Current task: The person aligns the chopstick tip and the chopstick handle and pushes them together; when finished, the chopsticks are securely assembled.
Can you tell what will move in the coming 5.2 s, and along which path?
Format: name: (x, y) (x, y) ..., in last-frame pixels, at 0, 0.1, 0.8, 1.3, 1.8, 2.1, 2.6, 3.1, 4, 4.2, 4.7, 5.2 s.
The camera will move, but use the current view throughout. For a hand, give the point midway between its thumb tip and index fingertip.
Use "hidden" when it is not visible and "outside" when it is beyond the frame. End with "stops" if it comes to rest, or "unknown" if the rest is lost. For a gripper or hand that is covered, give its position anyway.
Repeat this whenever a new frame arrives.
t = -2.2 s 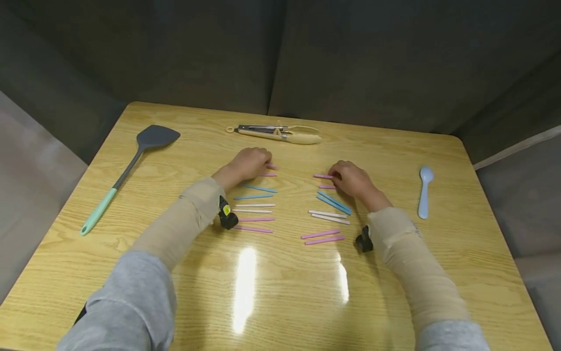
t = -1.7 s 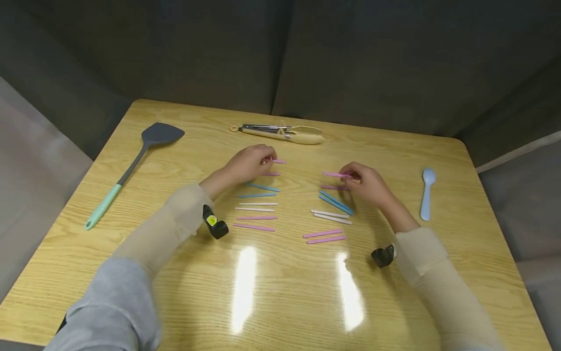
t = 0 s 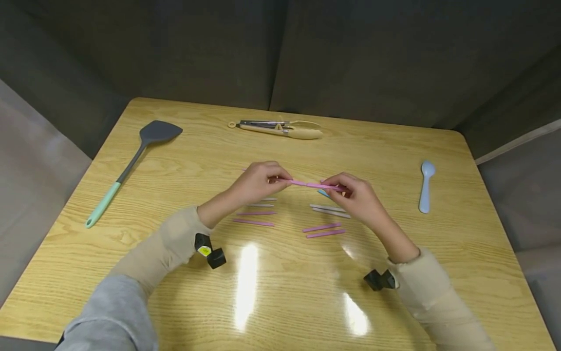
pink chopstick tip: (288, 181) (288, 182) (288, 186) (286, 192) (279, 191) (248, 179) (203, 187) (202, 193) (203, 185) stops
pink chopstick handle: (325, 186) (325, 186) (327, 188) (326, 191) (323, 190) (284, 163) (219, 164) (211, 167) stops
pink chopstick tip: (253, 171) (253, 171) (253, 171) (253, 171) (253, 171) (253, 171) (253, 171) (253, 171) (265, 170) (264, 170) (263, 168) (273, 162)
left hand: (299, 183) (299, 184) (303, 186) (303, 188) (297, 189) (260, 180) (218, 186) (217, 187) (273, 171) (272, 170) (273, 167) (287, 166)
right hand: (330, 188) (329, 189) (332, 190) (333, 192) (331, 188) (351, 175) (352, 177) (353, 180) (345, 184) (343, 185) (345, 182) (343, 179)

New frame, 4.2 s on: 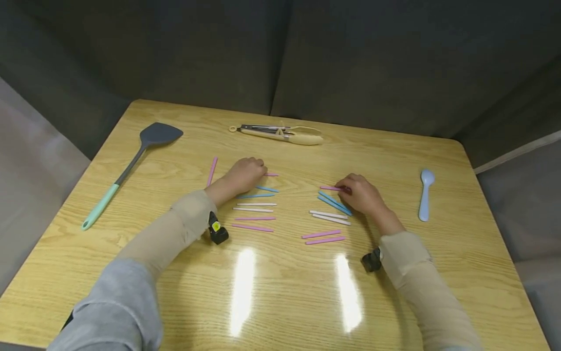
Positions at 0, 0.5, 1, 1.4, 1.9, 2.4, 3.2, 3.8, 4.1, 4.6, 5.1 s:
pink chopstick tip: (267, 175) (266, 172) (279, 167) (294, 182) (291, 184) (291, 183) (280, 182) (283, 184) (285, 184) (284, 191) (229, 171)
pink chopstick handle: (335, 188) (336, 186) (335, 180) (333, 184) (328, 187) (328, 187) (321, 186) (322, 188) (324, 188) (322, 191) (260, 149)
left hand: (272, 174) (273, 171) (287, 170) (300, 182) (300, 183) (298, 184) (296, 184) (298, 185) (298, 186) (296, 191) (240, 173)
right hand: (343, 190) (345, 187) (344, 184) (339, 186) (334, 187) (333, 188) (327, 188) (329, 189) (328, 190) (327, 190) (349, 181)

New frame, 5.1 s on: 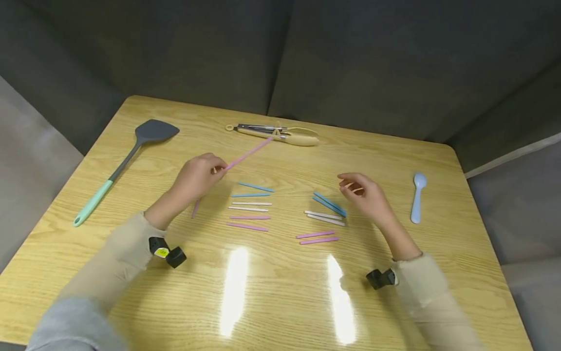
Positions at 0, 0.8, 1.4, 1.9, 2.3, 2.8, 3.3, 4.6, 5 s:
pink chopstick tip: (228, 168) (196, 189) (198, 193) stops
pink chopstick handle: (258, 148) (202, 167) stops
blue chopstick tip: (255, 187) (255, 187) (255, 187) (262, 189) (262, 188) (260, 176) (272, 173) (287, 183) (287, 187)
blue chopstick handle: (330, 203) (330, 203) (330, 203) (330, 200) (330, 199) (334, 192) (333, 186) (325, 191) (325, 195)
left hand: (237, 172) (205, 189) (263, 187) (269, 188) (268, 187) (267, 179) (279, 173) (296, 186) (297, 189)
right hand: (345, 182) (345, 196) (335, 199) (335, 200) (336, 199) (340, 194) (340, 186) (328, 193) (327, 194)

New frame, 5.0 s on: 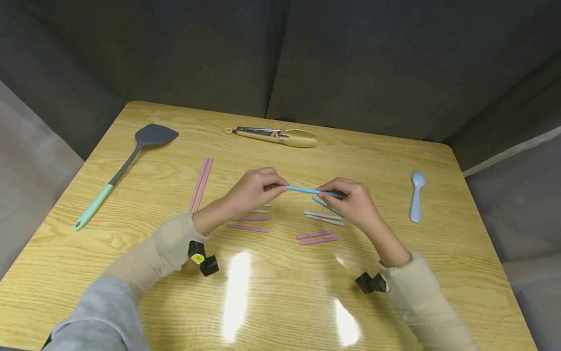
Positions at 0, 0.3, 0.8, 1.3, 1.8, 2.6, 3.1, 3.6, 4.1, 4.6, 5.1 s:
blue chopstick tip: (285, 187) (285, 189) (287, 189) (277, 191) (232, 173) (187, 187) (193, 183) (189, 196) stops
blue chopstick handle: (322, 193) (322, 194) (324, 196) (314, 197) (262, 155) (195, 164) (200, 165) stops
blue chopstick tip: (253, 196) (253, 196) (253, 196) (253, 196) (253, 196) (253, 196) (253, 196) (253, 196) (259, 196) (258, 188) (264, 179)
blue chopstick handle: (327, 207) (327, 207) (327, 207) (327, 207) (327, 207) (327, 207) (325, 205) (326, 204) (326, 204) (329, 202) (325, 194)
left hand: (295, 189) (295, 191) (297, 191) (287, 191) (238, 177) (198, 186) (209, 184) (258, 191) (269, 196) (268, 189) (277, 180)
right hand: (325, 194) (324, 195) (326, 197) (320, 196) (339, 194) (334, 206) (335, 206) (334, 206) (334, 206) (337, 203) (334, 195)

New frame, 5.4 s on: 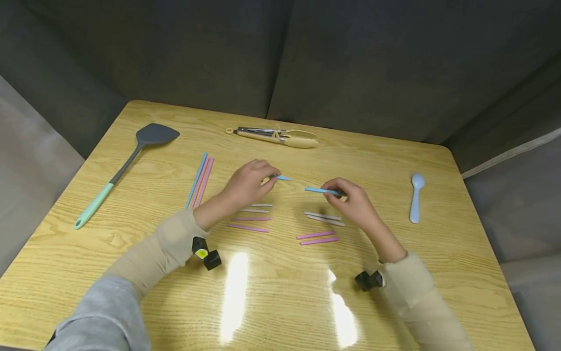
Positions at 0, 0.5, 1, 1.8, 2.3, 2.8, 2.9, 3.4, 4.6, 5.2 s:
blue chopstick tip: (277, 177) (285, 181) (287, 182) (287, 184) (286, 186) (280, 190) (278, 191) (229, 174) (188, 189) (186, 194)
blue chopstick handle: (323, 191) (321, 188) (322, 188) (323, 189) (323, 189) (317, 192) (316, 192) (257, 156) (200, 161) (200, 164)
left hand: (287, 179) (293, 182) (295, 185) (296, 187) (295, 188) (288, 192) (286, 193) (237, 177) (212, 181) (266, 205)
right hand: (331, 191) (330, 189) (329, 189) (326, 191) (325, 191) (320, 191) (323, 190) (341, 209) (338, 215) (335, 215)

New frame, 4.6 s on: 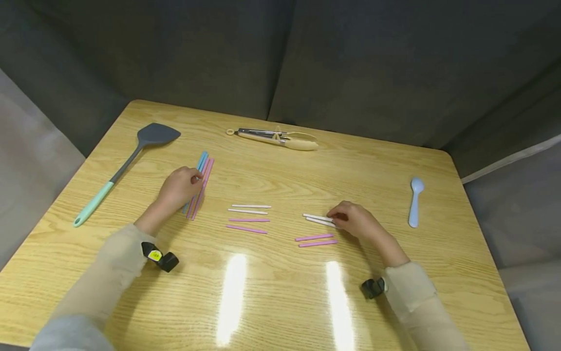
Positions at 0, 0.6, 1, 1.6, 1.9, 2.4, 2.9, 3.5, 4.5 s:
white chopstick tip: (252, 206) (252, 206) (261, 206) (261, 203) (269, 194) (284, 189) (285, 189) stops
white chopstick handle: (320, 217) (320, 217) (320, 217) (322, 212) (324, 202) stops
left hand: (212, 181) (266, 206) (267, 207) (268, 203) (275, 194) (290, 188) (291, 189) (293, 192) (294, 195)
right hand: (337, 217) (335, 217) (334, 216) (332, 213) (331, 203) (329, 196) (326, 196) (325, 199) (325, 202)

